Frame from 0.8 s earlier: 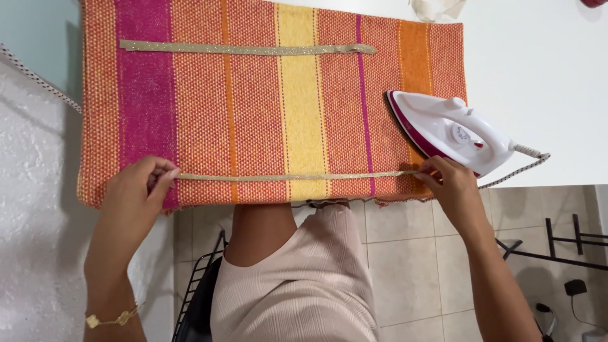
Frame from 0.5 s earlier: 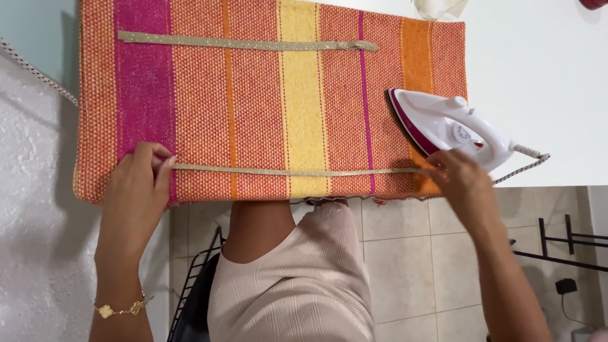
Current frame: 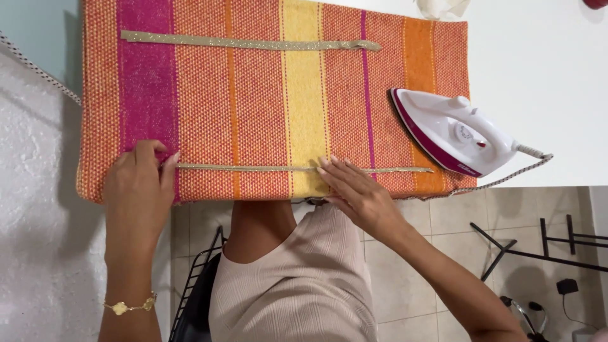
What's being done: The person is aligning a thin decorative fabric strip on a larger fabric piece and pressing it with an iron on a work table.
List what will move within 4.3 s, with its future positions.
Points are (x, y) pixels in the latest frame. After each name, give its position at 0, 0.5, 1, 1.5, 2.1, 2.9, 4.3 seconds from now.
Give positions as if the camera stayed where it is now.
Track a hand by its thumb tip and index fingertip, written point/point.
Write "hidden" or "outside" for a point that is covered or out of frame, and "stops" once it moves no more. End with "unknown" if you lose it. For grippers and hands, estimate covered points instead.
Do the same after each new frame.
white and magenta iron: (453, 132) (453, 132) (453, 132) (453, 132) (453, 132) (462, 127) (335, 169)
thin gold fabric strip: (296, 169) (291, 166) (293, 166) (295, 166) (300, 167) (296, 167) (259, 168)
left hand: (176, 157)/(162, 153) (274, 170)/(277, 162) (277, 170)/(282, 167) (275, 175)/(282, 172) (275, 176)/(282, 174) (271, 173)/(284, 169) (248, 179)/(254, 174)
right hand: (326, 195)/(321, 171) (304, 171)/(298, 163) (308, 167)/(303, 165) (312, 168)/(307, 169) (327, 170)/(320, 170) (467, 123)/(492, 128) (337, 181)/(352, 160)

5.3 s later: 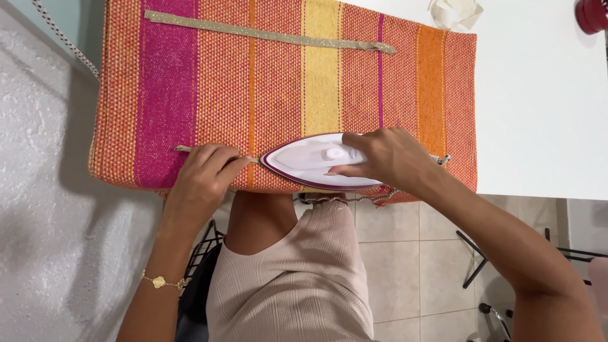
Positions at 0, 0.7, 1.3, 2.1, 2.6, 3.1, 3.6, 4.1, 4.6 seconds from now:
white and magenta iron: (328, 161) (326, 160) (323, 159) (286, 158) (266, 156) (263, 157) (256, 155) (253, 155) (253, 162)
thin gold fabric strip: (254, 160) (233, 156) (228, 155) (201, 152) (187, 154) (184, 152) (409, 174) (418, 183) (418, 183)
left hand: (238, 164)/(243, 165) (176, 152)/(181, 141) (173, 138)/(164, 149) (174, 140)/(164, 153) (174, 142)/(162, 158) (169, 142)/(158, 159) (168, 142)/(158, 158) (147, 139)/(138, 138) (170, 247)/(161, 247)
right hand: (332, 176)/(346, 153) (329, 176)/(345, 152) (328, 174)/(343, 150) (289, 171)/(308, 146) (263, 168)/(285, 140) (259, 171)/(280, 143) (252, 170)/(272, 139) (243, 165)/(265, 136) (240, 163)/(271, 137)

